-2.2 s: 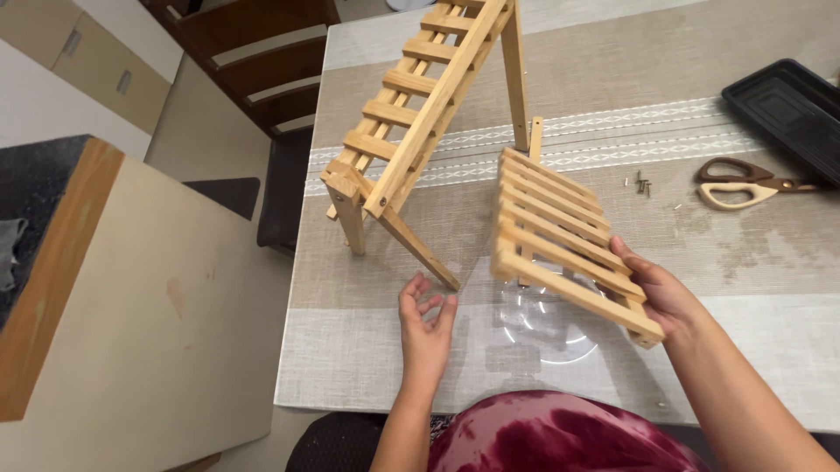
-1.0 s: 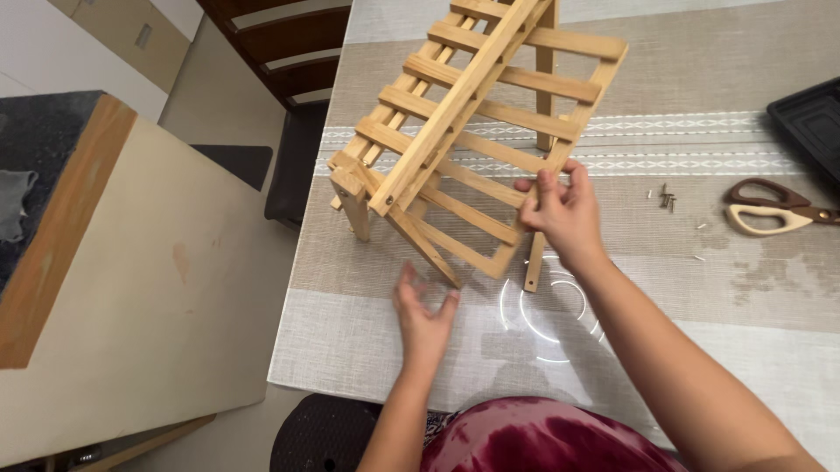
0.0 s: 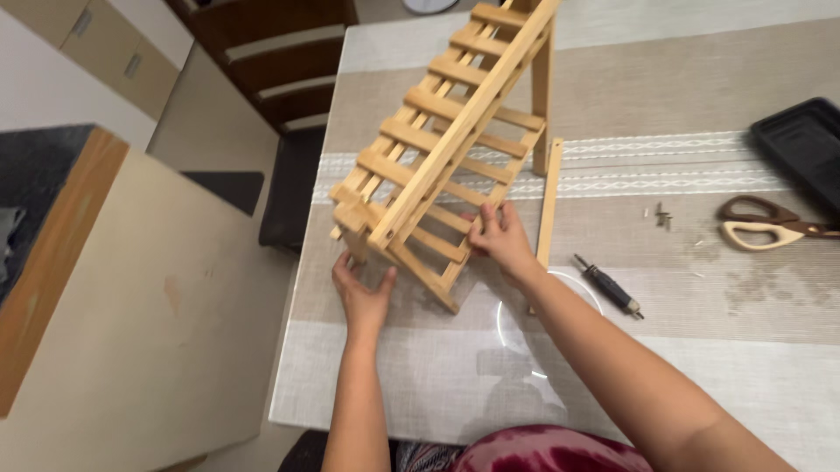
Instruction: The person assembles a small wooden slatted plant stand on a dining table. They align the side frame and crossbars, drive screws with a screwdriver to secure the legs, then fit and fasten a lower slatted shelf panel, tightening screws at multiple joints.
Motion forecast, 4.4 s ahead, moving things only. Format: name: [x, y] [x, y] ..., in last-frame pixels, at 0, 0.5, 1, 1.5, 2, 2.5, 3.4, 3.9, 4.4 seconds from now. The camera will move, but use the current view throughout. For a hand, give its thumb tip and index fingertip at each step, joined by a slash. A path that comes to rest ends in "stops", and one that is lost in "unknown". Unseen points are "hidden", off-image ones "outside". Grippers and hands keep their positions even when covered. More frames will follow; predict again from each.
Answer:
wooden A-frame plant stand: [444, 138] [444, 138] [454, 135] [455, 136] [447, 140] [436, 142] [422, 155] [421, 147] [410, 133]
slatted wooden shelf panel: [466, 186] [469, 173] [469, 196] [470, 190] [471, 188] [471, 191] [456, 198] [446, 199] [444, 204]
left hand: [393, 273]/[348, 251] [461, 324]/[429, 287] [456, 300]/[428, 287] [459, 302]/[419, 266] [464, 299]/[420, 269] [446, 293]/[422, 273] [427, 288]/[405, 275] [425, 291]/[409, 276] [437, 278]/[395, 259]
right hand: [479, 212]/[484, 211] [482, 196]/[485, 201] [482, 213]/[483, 225] [484, 203]/[485, 213] [484, 201]/[478, 215] [477, 210]/[482, 219] [462, 219]/[472, 225] [466, 217]/[472, 211] [464, 221]/[475, 209]

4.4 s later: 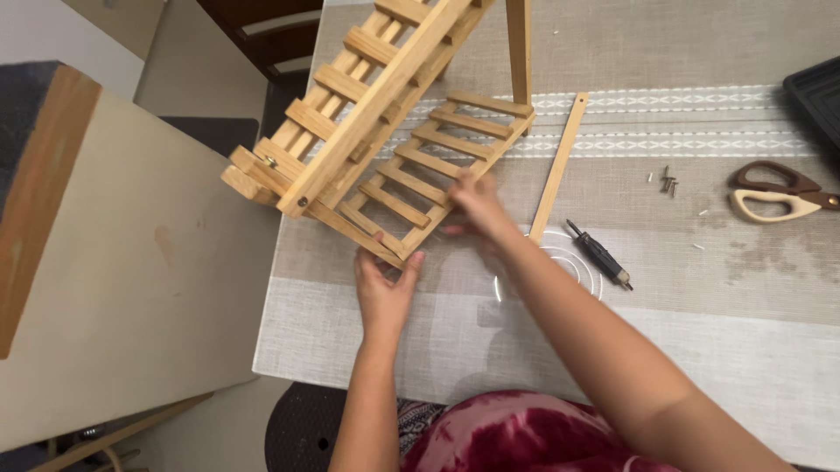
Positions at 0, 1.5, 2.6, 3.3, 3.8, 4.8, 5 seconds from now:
wooden A-frame plant stand: [381, 98] [353, 90] [352, 125] [388, 132] [378, 115] [375, 122] [375, 122]
slatted wooden shelf panel: [433, 173] [412, 221] [404, 205] [423, 198] [429, 192] [425, 199] [424, 198]
left hand: [420, 257]/[376, 236] [306, 254]/[297, 231] [320, 255]/[315, 242] [323, 226]/[302, 202] [324, 176]/[304, 159] [498, 280]/[474, 259] [499, 270]/[477, 258]
right hand: [454, 193]/[469, 178] [528, 222]/[522, 162] [506, 209]/[494, 179] [516, 250]/[525, 201] [520, 270]/[527, 227] [664, 205]/[679, 194] [668, 206]/[683, 195]

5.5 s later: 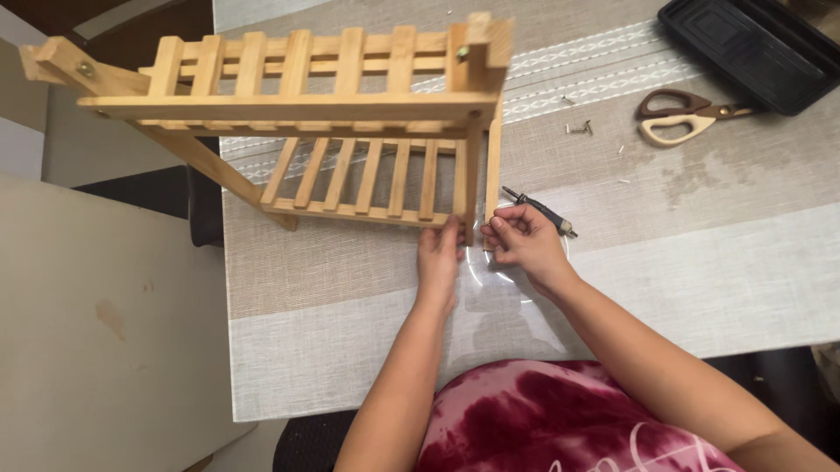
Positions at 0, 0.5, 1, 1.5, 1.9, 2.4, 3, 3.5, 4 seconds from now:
wooden A-frame plant stand: [308, 111] [350, 115] [344, 117] [306, 97] [313, 97] [324, 103] [313, 97] [326, 105] [320, 105]
left hand: [452, 217]/[457, 219] [457, 207]/[471, 210] [453, 202]/[474, 207] [450, 202]/[468, 204] [447, 197]/[467, 203] [453, 203]/[470, 208] [450, 202]/[467, 206] [455, 205]/[470, 208] [460, 206]/[476, 208]

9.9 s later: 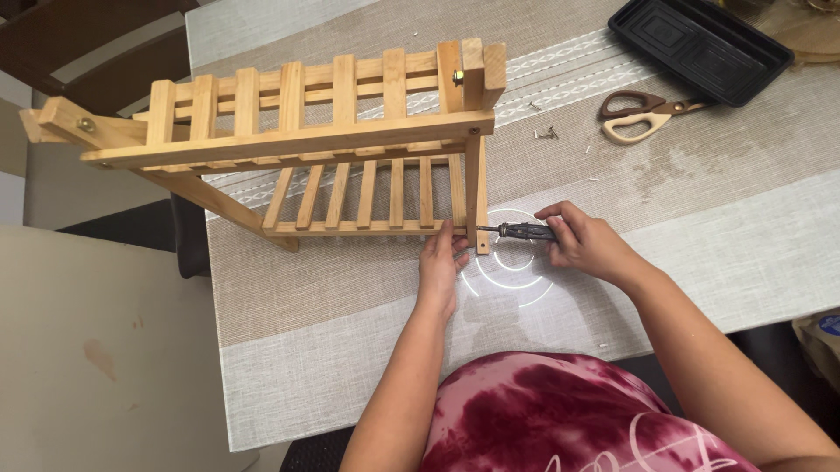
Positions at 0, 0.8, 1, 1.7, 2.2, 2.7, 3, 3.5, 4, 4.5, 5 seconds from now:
wooden A-frame plant stand: [303, 142] [305, 149] [307, 146] [307, 145] [307, 145] [307, 145] [307, 145] [302, 155] [273, 128] [374, 139] [387, 137]
slatted wooden shelf panel: [367, 197] [368, 203] [369, 202] [367, 202] [366, 202] [366, 202] [366, 202] [357, 211] [345, 188] [404, 157] [423, 172]
black-handled screwdriver: [524, 231] [523, 231] [529, 230] [545, 211] [542, 184] [539, 193] stops
small metal screw: hidden hidden hidden hidden hidden hidden [551, 134] [551, 156] [463, 221] [439, 278] [455, 267]
left hand: [448, 221]/[462, 227] [449, 225]/[459, 226] [450, 223]/[460, 225] [448, 223]/[461, 226] [442, 228]/[456, 230] [307, 264]/[319, 264] [258, 210]/[195, 210] [188, 195]/[201, 198] [238, 233]/[234, 235] [435, 207]/[424, 207] [438, 259]/[426, 240]
right hand: [550, 225]/[540, 223] [541, 237]/[544, 232] [533, 247]/[544, 236] [553, 222]/[549, 212] [549, 185]/[555, 169] [549, 133]/[541, 124] [556, 141]/[557, 129] [557, 163]/[554, 157] [468, 224]/[465, 220] [448, 282]/[446, 276] [467, 277]/[461, 270]

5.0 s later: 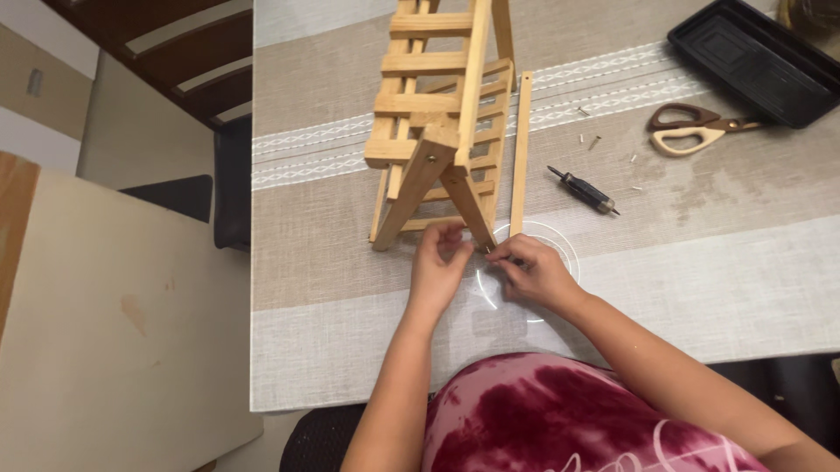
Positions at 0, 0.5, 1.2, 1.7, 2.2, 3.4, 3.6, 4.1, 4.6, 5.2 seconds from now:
wooden A-frame plant stand: [440, 111] [440, 111] [387, 125] [358, 127] [347, 134] [343, 151] [347, 148] [380, 135] [416, 124] [416, 117]
slatted wooden shelf panel: [466, 157] [466, 157] [437, 157] [419, 164] [418, 160] [419, 162] [420, 161] [431, 157] [451, 149] [445, 155]
left hand: [471, 244]/[461, 224] [489, 253]/[490, 256] [423, 262]/[424, 259] [401, 266]/[400, 253] [405, 268]/[401, 259] [400, 266]/[394, 258] [399, 268]/[395, 259] [424, 266]/[411, 252] [464, 253]/[451, 229] [464, 249]/[452, 232]
right hand: [498, 265]/[493, 257] [493, 262]/[498, 249] [433, 225]/[433, 236] [419, 228]/[419, 237] [418, 224]/[417, 231] [410, 229]/[405, 241] [410, 234]/[408, 243] [426, 223]/[430, 247] [482, 209]/[480, 214] [573, 216]/[588, 187]

